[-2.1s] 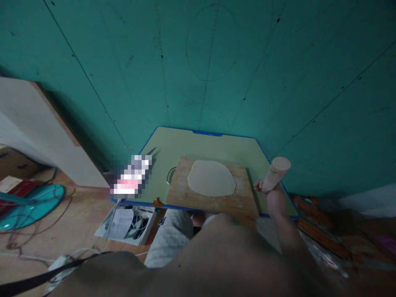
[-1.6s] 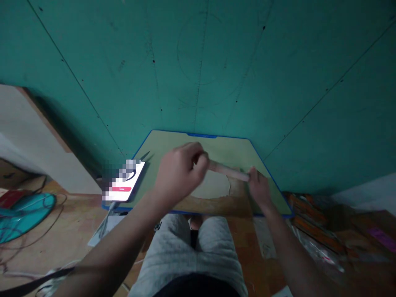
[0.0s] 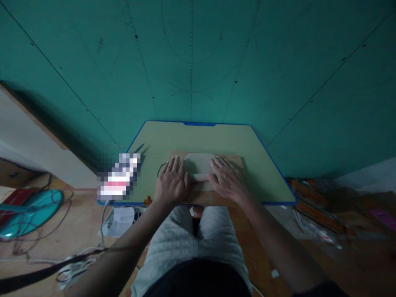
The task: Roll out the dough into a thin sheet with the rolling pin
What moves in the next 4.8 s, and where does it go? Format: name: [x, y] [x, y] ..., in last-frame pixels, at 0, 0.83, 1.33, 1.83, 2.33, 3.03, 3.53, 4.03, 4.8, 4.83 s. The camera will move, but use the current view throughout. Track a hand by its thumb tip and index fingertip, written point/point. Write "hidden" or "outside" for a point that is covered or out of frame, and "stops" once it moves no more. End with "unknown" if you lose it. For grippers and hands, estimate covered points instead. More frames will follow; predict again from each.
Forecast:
wooden rolling pin: [200, 177] [201, 187] [203, 170] [208, 171] [207, 180] [210, 194] [211, 176] [211, 182] [210, 173] [209, 172]
left hand: [187, 174]/[184, 162] [195, 183]/[185, 167] [190, 162]/[187, 155] [204, 175]/[205, 167] [211, 192]/[209, 169] [236, 230]/[227, 194] [208, 162]/[199, 154] [200, 172]/[196, 160] [202, 156]/[199, 149] [202, 156]/[199, 148]
right hand: [210, 174]/[210, 161] [212, 179]/[210, 165] [206, 149]/[203, 146] [208, 140]/[204, 146] [209, 156]/[207, 151] [230, 182]/[228, 168] [220, 169]/[217, 159] [220, 183]/[221, 169] [218, 169]/[219, 158] [218, 168]/[220, 158]

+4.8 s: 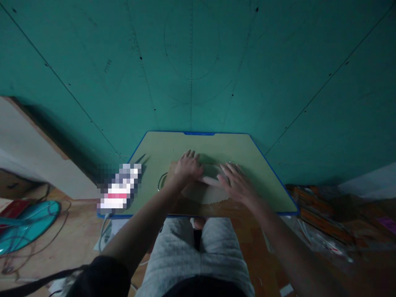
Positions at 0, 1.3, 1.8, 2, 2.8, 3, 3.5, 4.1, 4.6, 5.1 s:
wooden rolling pin: [210, 181] [207, 181] [209, 200] [209, 199] [204, 179] [205, 183] [206, 179] [209, 186] [208, 176] [209, 181]
left hand: [202, 164]/[200, 157] [197, 164]/[192, 157] [200, 195]/[191, 178] [204, 213]/[194, 190] [198, 164]/[192, 156] [194, 175]/[188, 164] [197, 169]/[193, 163] [205, 187]/[200, 174] [207, 170]/[207, 169] [210, 178]/[209, 173]
right hand: [218, 177]/[220, 167] [222, 177]/[223, 166] [227, 187]/[226, 174] [232, 198]/[231, 181] [213, 170]/[214, 162] [214, 182]/[216, 167] [214, 172]/[213, 163] [215, 191]/[213, 174] [211, 171]/[209, 161] [212, 179]/[208, 168]

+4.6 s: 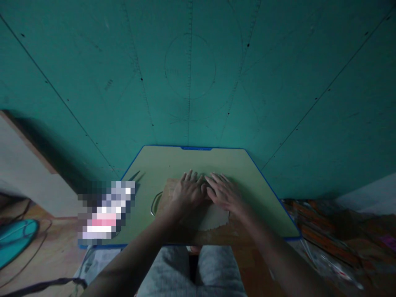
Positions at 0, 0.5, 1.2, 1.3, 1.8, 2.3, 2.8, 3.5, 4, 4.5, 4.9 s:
wooden rolling pin: [204, 195] [206, 201] [204, 201] [205, 197] [205, 200] [204, 203] [205, 203] [201, 195] [206, 199] [213, 207] [220, 213]
left hand: [203, 189]/[204, 187] [206, 198]/[205, 192] [205, 204]/[202, 189] [204, 200]/[203, 190] [206, 201]/[207, 193] [203, 198]/[203, 189] [203, 202]/[204, 192] [195, 190]/[193, 185] [203, 210]/[208, 192] [218, 234]/[221, 199] [227, 237]/[230, 211]
right hand: [207, 189]/[205, 178] [209, 199]/[204, 186] [210, 202]/[205, 186] [209, 197]/[206, 184] [208, 202]/[204, 187] [208, 200]/[204, 185] [208, 200]/[204, 185] [211, 176]/[205, 172] [205, 168]/[202, 173] [205, 179]/[203, 172] [225, 196]/[218, 186]

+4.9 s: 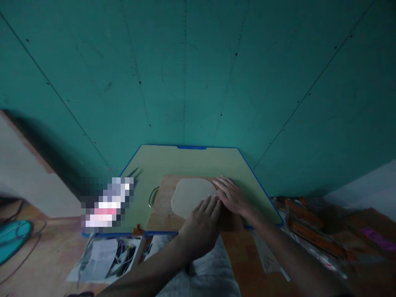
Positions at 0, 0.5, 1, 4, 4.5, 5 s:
wooden rolling pin: [213, 205] [185, 193] [184, 192] [224, 188] [221, 189] [220, 189]
left hand: [219, 225]/[222, 202] [180, 187]/[178, 183] [173, 183]/[174, 175] [179, 206]/[178, 199] [181, 186]/[175, 188] [180, 183]/[178, 189]
right hand: [218, 190]/[212, 181] [196, 177]/[193, 174] [193, 179]/[193, 174] [235, 202]/[232, 199] [234, 204]/[231, 199] [233, 203]/[229, 199]

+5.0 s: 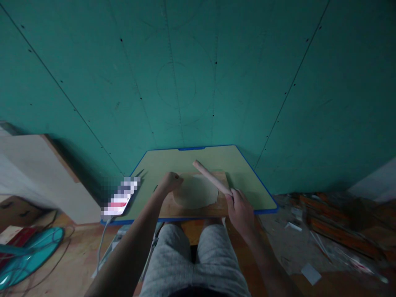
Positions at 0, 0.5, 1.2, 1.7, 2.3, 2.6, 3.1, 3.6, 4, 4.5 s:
wooden rolling pin: [217, 182] [233, 170] [230, 176] [230, 177] [228, 177] [230, 176] [223, 177] [215, 181] [217, 185] hidden
flat sheet of dough: [196, 191] [183, 167] [188, 192] [189, 195] [189, 195] [188, 194] [186, 191] [167, 168] [169, 167] [184, 177]
left hand: [181, 180]/[180, 186] [185, 170]/[183, 172] [194, 198]/[187, 182] [193, 203]/[191, 186] [191, 179]/[184, 178] [185, 175]/[185, 174] [183, 171]/[181, 175] [165, 155]/[166, 159] [165, 154]/[166, 158] [179, 155]/[181, 159]
right hand: [228, 193]/[226, 191] [239, 181]/[237, 189] [237, 186]/[235, 191] [237, 188]/[236, 192] [235, 188]/[235, 194] [237, 187]/[236, 194] [232, 184]/[231, 188] [222, 187]/[222, 189] [217, 179]/[219, 175] [188, 174]/[192, 171]

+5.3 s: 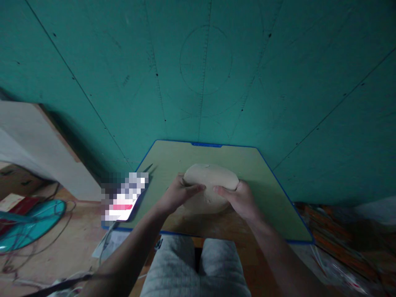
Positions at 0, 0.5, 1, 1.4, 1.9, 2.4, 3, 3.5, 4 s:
flat sheet of dough: [209, 188] [210, 191] [207, 195] [209, 192] [207, 196] [205, 199] [202, 203] [198, 200] [200, 200]
left hand: [205, 187]/[199, 190] [205, 191]/[199, 194] [204, 199]/[199, 201] [200, 199]/[194, 203] [199, 201]/[190, 208] [198, 204]/[194, 207] [198, 228]/[199, 205] [199, 224]/[199, 207] [201, 217]/[203, 202]
right hand: [213, 187]/[214, 184] [214, 187]/[215, 184] [217, 181]/[217, 183] [221, 191]/[218, 184] [212, 199]/[212, 192] [217, 188]/[218, 190] [214, 228]/[211, 214] [204, 217]/[201, 207] [207, 214]/[199, 204]

